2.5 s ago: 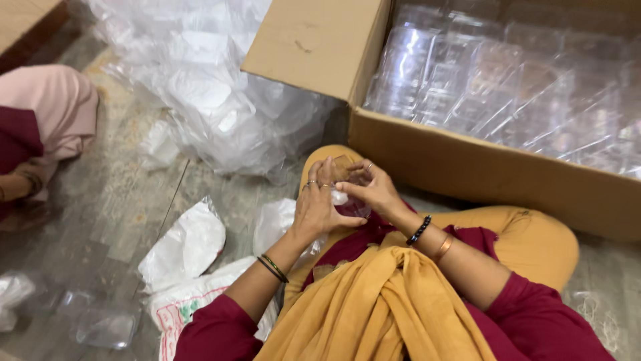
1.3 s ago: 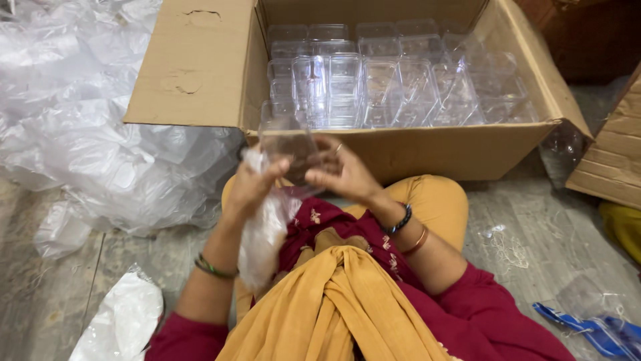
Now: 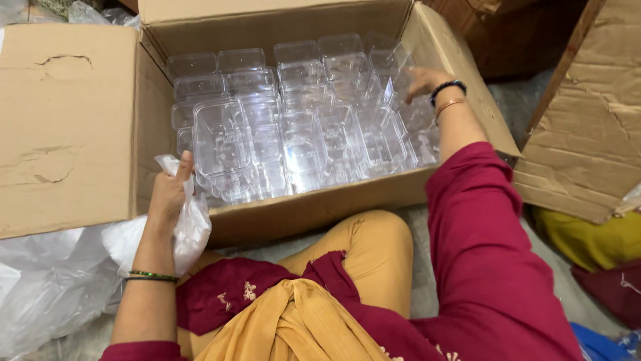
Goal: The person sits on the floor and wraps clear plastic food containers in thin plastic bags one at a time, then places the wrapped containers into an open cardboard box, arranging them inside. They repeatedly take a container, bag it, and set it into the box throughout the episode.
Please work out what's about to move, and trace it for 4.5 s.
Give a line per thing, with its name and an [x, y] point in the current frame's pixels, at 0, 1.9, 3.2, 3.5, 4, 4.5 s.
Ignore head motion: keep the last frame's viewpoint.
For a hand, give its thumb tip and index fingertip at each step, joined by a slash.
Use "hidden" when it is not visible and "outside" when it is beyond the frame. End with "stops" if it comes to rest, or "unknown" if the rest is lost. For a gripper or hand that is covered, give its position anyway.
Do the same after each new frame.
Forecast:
clear plastic container: [393, 80] [387, 139] stops
left hand: [187, 156]/[194, 177] [214, 161]/[219, 168] [210, 158]/[215, 153] [215, 156]/[221, 153] [215, 163]/[220, 159] [203, 161]/[207, 156]

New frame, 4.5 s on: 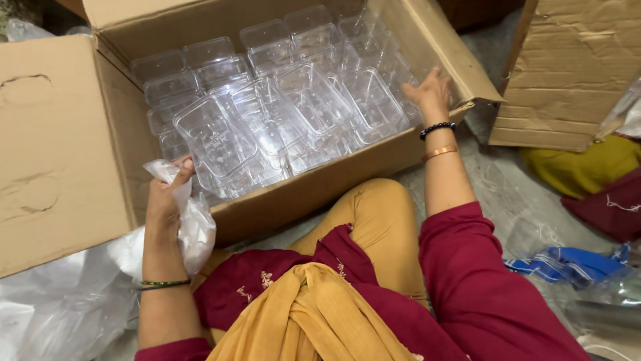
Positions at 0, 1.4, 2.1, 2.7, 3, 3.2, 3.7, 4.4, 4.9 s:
bunch of thin plastic bags: [185, 223] [201, 208] [198, 295] [219, 347] outside outside outside [236, 344] outside
clear plastic container: hidden hidden [417, 129] [215, 285] [219, 313] [220, 317] [216, 313] [189, 291] [240, 308]
left hand: [192, 163]/[194, 158] [197, 151]/[205, 160] [175, 223]/[181, 194] [194, 309]/[155, 248] [207, 339]/[165, 261] [214, 340]/[170, 262] [215, 326]/[169, 272] [166, 295]/[160, 270] outside/[197, 281]
right hand: [402, 86]/[441, 63] [393, 81]/[409, 86] [389, 164]/[415, 131] [251, 293]/[237, 242] [263, 309]/[245, 260] [262, 312]/[241, 263] [253, 308]/[235, 262] [228, 302]/[214, 266] [270, 256]/[263, 266]

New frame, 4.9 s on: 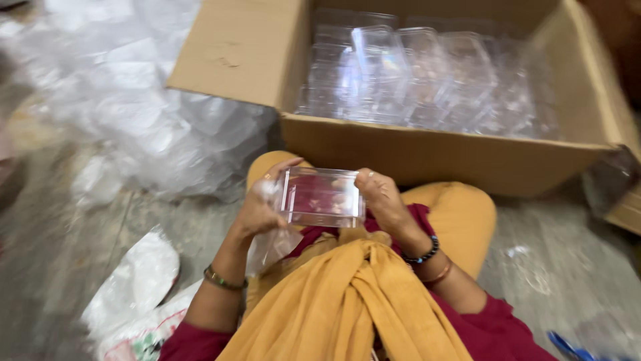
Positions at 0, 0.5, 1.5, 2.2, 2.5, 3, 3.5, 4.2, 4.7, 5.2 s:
bunch of thin plastic bags: [270, 236] [272, 187] [330, 162] [334, 195] [329, 205] [343, 113] [267, 223] [228, 292] [209, 260] [284, 169]
clear plastic container: [320, 198] [379, 165] [510, 65] stops
clear plastic container: [379, 62] [379, 62] [379, 62] [379, 62] [379, 62] [381, 57] [259, 135] [274, 231] [195, 210] [188, 210]
thin translucent plastic bag: hidden hidden hidden hidden [365, 168] [380, 47] [259, 132] [271, 226] [195, 210] [188, 210]
left hand: [292, 228]/[298, 164] [336, 187]/[330, 125] [337, 95]/[342, 84] [352, 140]/[347, 148] [342, 144]/[345, 154] [347, 26]/[358, 29] [244, 135]/[255, 137] [227, 222]/[241, 224] [191, 201]/[176, 215] [225, 125]/[246, 114]
right hand: [359, 177]/[344, 188] [432, 198]/[442, 158] [356, 135]/[360, 121] [387, 139]/[383, 140] [385, 138]/[380, 143] [388, 29]/[402, 27] [302, 133]/[302, 140] [268, 180]/[271, 177] [297, 181]/[298, 170] [283, 167]/[280, 148]

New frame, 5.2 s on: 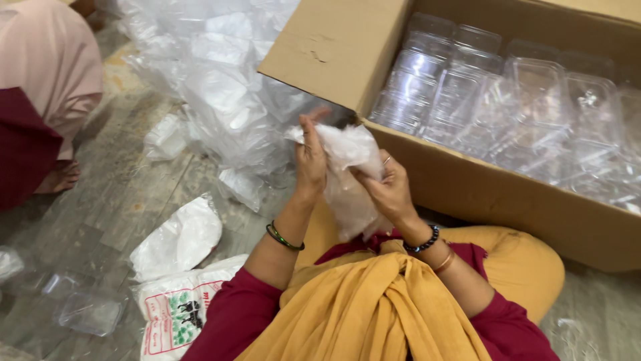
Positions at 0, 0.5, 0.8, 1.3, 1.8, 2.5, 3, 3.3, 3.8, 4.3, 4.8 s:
bunch of thin plastic bags: [349, 175] [365, 200] [369, 202] [369, 220] [459, 144] [293, 238] [238, 246] [258, 219] [346, 206] [371, 221] [499, 151]
clear plastic container: [541, 95] [541, 95] [541, 95] [541, 95] [520, 92] [347, 217] [245, 185] stops
thin translucent plastic bag: hidden hidden hidden [421, 194] [520, 84] [347, 217] [246, 185] stops
thin translucent plastic bag: hidden hidden hidden hidden hidden hidden hidden hidden hidden [408, 201] [601, 94]
left hand: [305, 119]/[325, 112] [381, 151]/[379, 149] [394, 157]/[379, 153] [399, 165]/[403, 177] [495, 62]/[497, 64] [321, 191]/[324, 199] [231, 175]/[233, 183] [254, 164]/[244, 172] [362, 164]/[353, 164] [392, 171]/[396, 181] [544, 68]/[547, 75]
right hand: [348, 173]/[349, 153] [411, 154]/[405, 151] [418, 158]/[412, 154] [435, 169]/[431, 172] [539, 54]/[550, 58] [351, 181]/[348, 186] [339, 184]/[343, 176] [343, 182]/[347, 171] [379, 171]/[377, 170] [431, 169]/[425, 180] [607, 76]/[623, 66]

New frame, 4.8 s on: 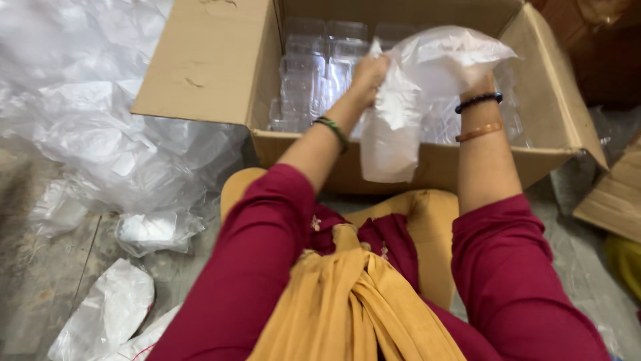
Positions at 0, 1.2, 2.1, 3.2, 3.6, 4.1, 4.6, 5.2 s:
bunch of thin plastic bags: [391, 125] [176, 302] [273, 225] [330, 221] [411, 153] [280, 217] [236, 308] [152, 276]
clear plastic container: [474, 79] [474, 79] [474, 79] [474, 79] [471, 93] [296, 185] [282, 244] [133, 211]
clear plastic container: [441, 72] [179, 230] [141, 229] [141, 229] [141, 229] [141, 229] [141, 229] hidden
thin translucent plastic bag: [446, 58] [186, 229] [145, 230] [145, 230] [145, 230] [145, 230] [145, 230] hidden
thin translucent plastic bag: hidden hidden hidden [367, 198] [461, 86] [297, 186] [283, 242] [137, 213]
left hand: [398, 46]/[405, 52] [153, 225]/[170, 223] [267, 175]/[266, 172] [353, 178]/[357, 188] [428, 58]/[433, 57] [264, 164]/[272, 158] [248, 236]/[260, 235] [78, 233]/[77, 253]
right hand: [446, 42]/[454, 31] [252, 203]/[254, 196] [283, 170]/[278, 172] [390, 168]/[387, 175] [504, 60]/[512, 51] [330, 174]/[323, 176] [268, 202]/[276, 205] [216, 215]/[217, 197]

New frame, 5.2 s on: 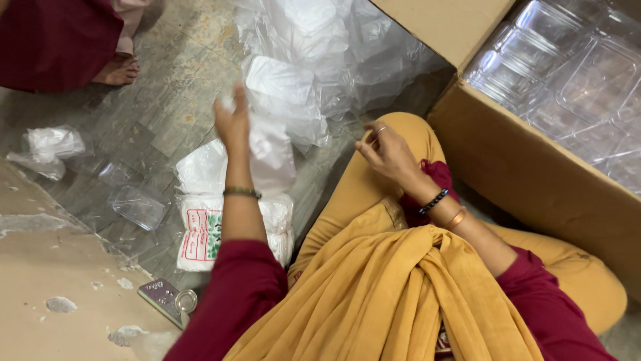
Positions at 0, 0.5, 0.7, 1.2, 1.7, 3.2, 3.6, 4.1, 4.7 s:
bunch of thin plastic bags: [268, 155] [310, 163] [317, 155] [324, 118] [326, 82] [354, 85] [356, 54] [338, 109] [323, 153]
clear plastic container: [282, 90] [282, 82] [294, 67] [308, 24] outside outside outside outside hidden
thin translucent plastic bag: [284, 94] [282, 82] [294, 67] [308, 24] outside outside outside outside hidden
heap of bagged containers: [335, 45] [318, 11] outside outside outside outside outside outside outside
left hand: [240, 86]/[226, 100] [280, 106]/[290, 116] [288, 91]/[290, 100] [300, 41]/[300, 63] [304, 9]/[301, 41] [340, 3]/[320, 35] outside/[323, 17] [337, 63]/[341, 75] [344, 90]/[331, 117]
right hand: [358, 141]/[366, 124] [282, 115]/[270, 37] [307, 91]/[299, 35] [326, 44]/outside outside [393, 3]/[399, 18] [381, 8]/[393, 13] [352, 117]/[356, 105] [430, 183]/[435, 166]

